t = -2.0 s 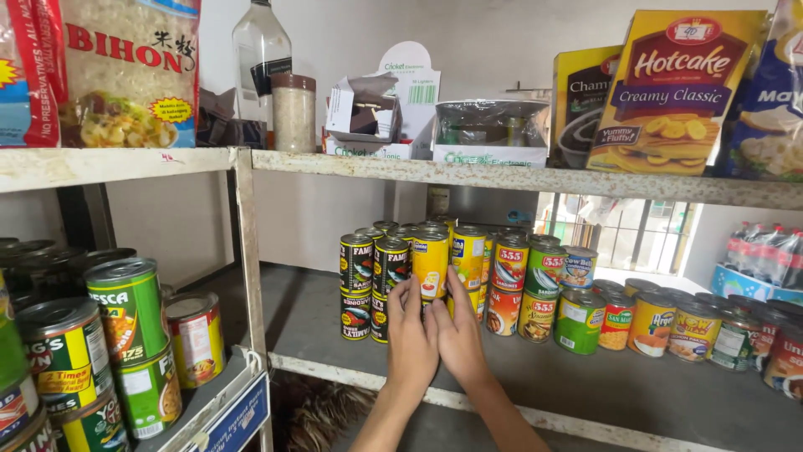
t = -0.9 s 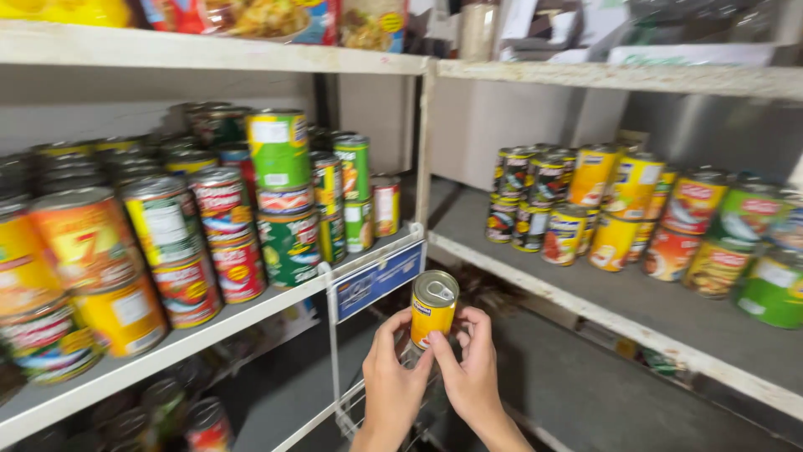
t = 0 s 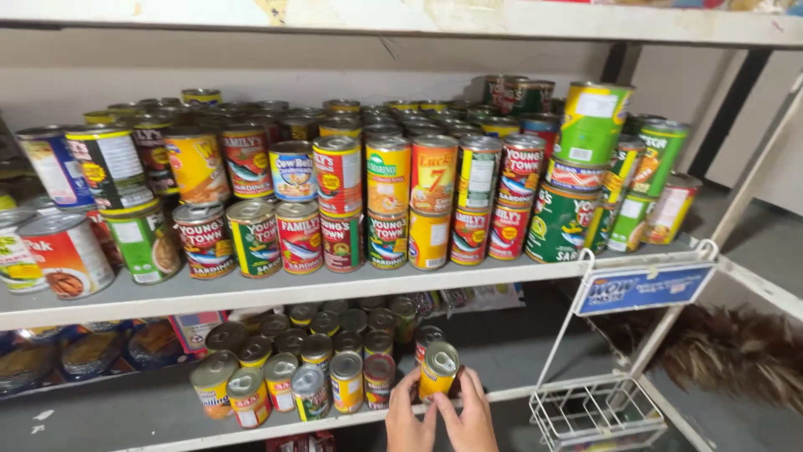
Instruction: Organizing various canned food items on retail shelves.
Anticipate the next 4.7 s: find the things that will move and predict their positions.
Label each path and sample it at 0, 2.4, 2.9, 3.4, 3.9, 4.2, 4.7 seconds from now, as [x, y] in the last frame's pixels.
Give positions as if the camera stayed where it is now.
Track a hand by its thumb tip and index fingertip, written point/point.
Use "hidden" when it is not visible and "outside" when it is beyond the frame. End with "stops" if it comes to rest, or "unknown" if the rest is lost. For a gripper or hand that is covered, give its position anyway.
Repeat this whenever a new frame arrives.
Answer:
yellow can with pull-tab lid: [438, 370] [414, 362] [408, 355] [400, 350] stops
right hand: [436, 392]/[449, 365] [397, 366]/[421, 338] [408, 371]/[416, 345] [403, 370]/[409, 343] [405, 371]/[412, 362] [416, 367]/[415, 360] [431, 369]/[417, 356]

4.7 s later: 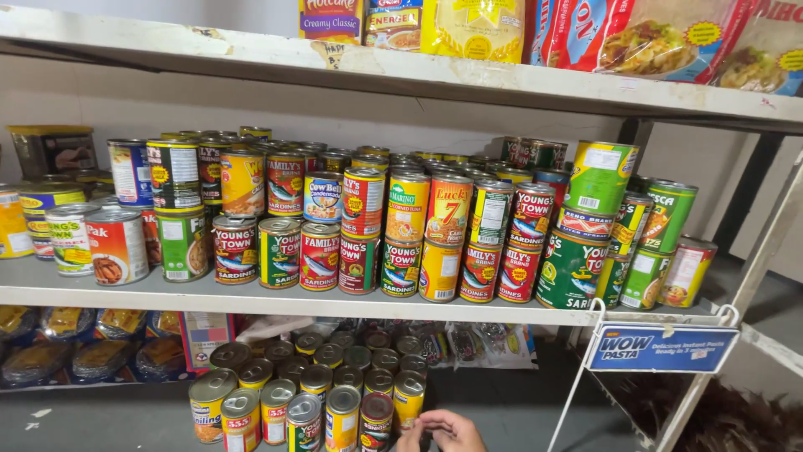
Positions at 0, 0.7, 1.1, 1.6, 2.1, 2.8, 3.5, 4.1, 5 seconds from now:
yellow and red Argentina can: hidden outside outside outside outside outside outside outside [630, 413]
left hand: [426, 425]/[417, 410] [581, 439]/[564, 409] outside/[707, 432] outside outside outside outside outside [633, 443]/[605, 387]
right hand: [437, 437]/[422, 419] [592, 441]/[582, 415] outside/[730, 450] outside outside outside outside outside outside/[664, 415]

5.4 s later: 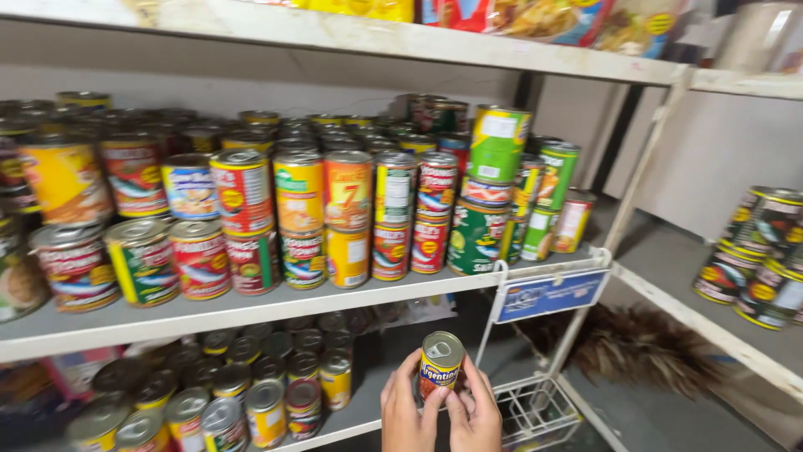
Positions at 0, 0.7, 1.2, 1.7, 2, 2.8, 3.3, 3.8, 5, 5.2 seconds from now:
yellow and red Argentina can: [440, 364] [357, 391] [353, 393] [348, 391] [348, 394] [352, 406] stops
left hand: [444, 389]/[418, 352] [366, 415]/[337, 379] [364, 415]/[334, 382] [360, 416]/[328, 379] [360, 417]/[328, 379] [388, 437]/[366, 405] [532, 441]/[511, 400] outside/[721, 418] [792, 267]/[773, 226] [792, 272]/[773, 223]
right hand: [448, 392]/[462, 354] [373, 409]/[377, 371] [369, 414]/[373, 372] [360, 425]/[367, 368] [360, 422]/[367, 370] [385, 437]/[406, 386] [534, 448]/[563, 405] outside outside [802, 279]/outside

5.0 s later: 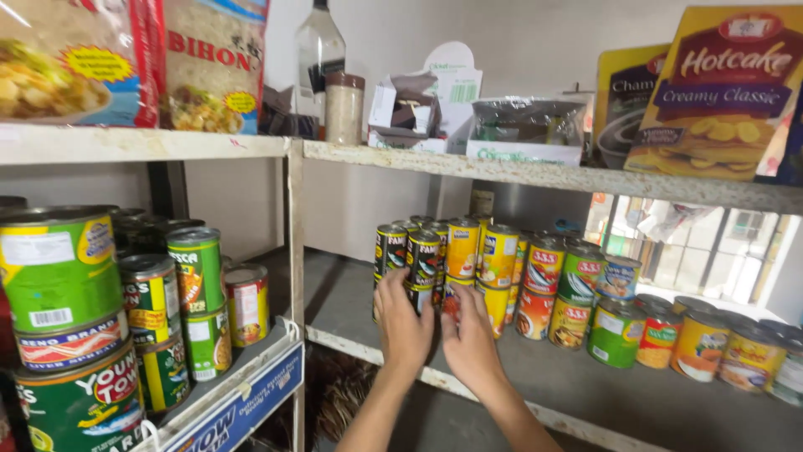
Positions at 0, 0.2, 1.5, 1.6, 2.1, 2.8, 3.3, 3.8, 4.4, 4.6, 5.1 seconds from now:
black Family's sardines can: [424, 256] [424, 256] [433, 259] [432, 259] [419, 323] outside outside outside outside outside outside
left hand: [427, 299]/[405, 270] [429, 302]/[406, 266] [430, 306]/[420, 262] [425, 307]/[417, 265] [414, 379]/[396, 329] outside outside outside outside outside outside
right hand: [447, 315]/[454, 284] [436, 303]/[450, 272] [426, 296]/[441, 269] [425, 300]/[442, 272] [412, 374]/[429, 333] outside outside outside outside outside outside

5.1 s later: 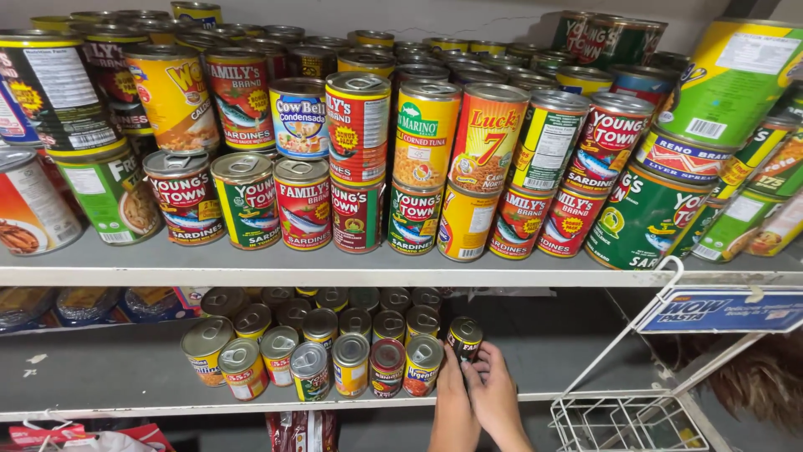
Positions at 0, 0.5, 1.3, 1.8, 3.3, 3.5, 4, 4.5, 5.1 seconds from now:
black Family's sardines can: [463, 342] [463, 343] [450, 318] stops
left hand: [473, 384]/[446, 348] [472, 409]/[456, 369] [578, 451]/[574, 400] outside outside outside outside outside outside
right hand: [465, 365]/[477, 345] [469, 376]/[484, 343] [574, 416]/[574, 386] outside outside outside outside outside outside

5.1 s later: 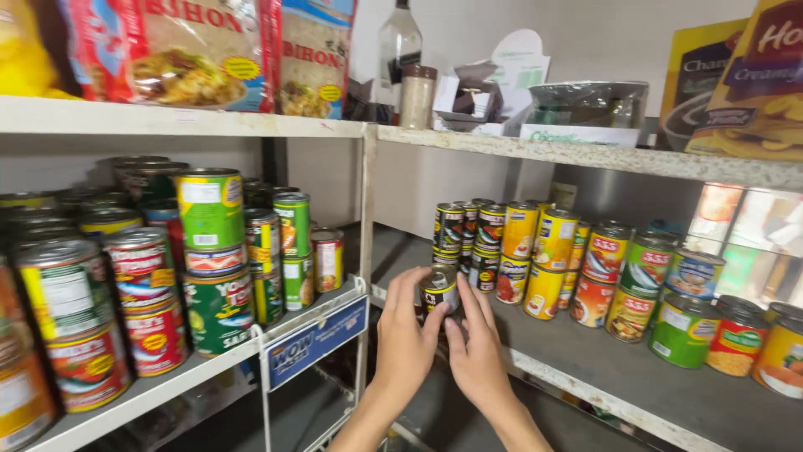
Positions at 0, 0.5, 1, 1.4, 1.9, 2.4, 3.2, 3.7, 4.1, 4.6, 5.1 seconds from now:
black Family's sardines can: [439, 293] [339, 390] outside outside outside outside outside outside outside hidden hidden
left hand: [442, 304]/[426, 266] [341, 423]/[317, 380] outside outside outside outside outside outside [393, 449]/[382, 414] [437, 319]/[439, 300] [435, 248]/[424, 228]
right hand: [448, 319]/[459, 273] [353, 425]/[363, 366] outside outside outside outside outside outside/[290, 451] [414, 435]/[414, 405] [455, 325]/[463, 302] [450, 258]/[461, 245]

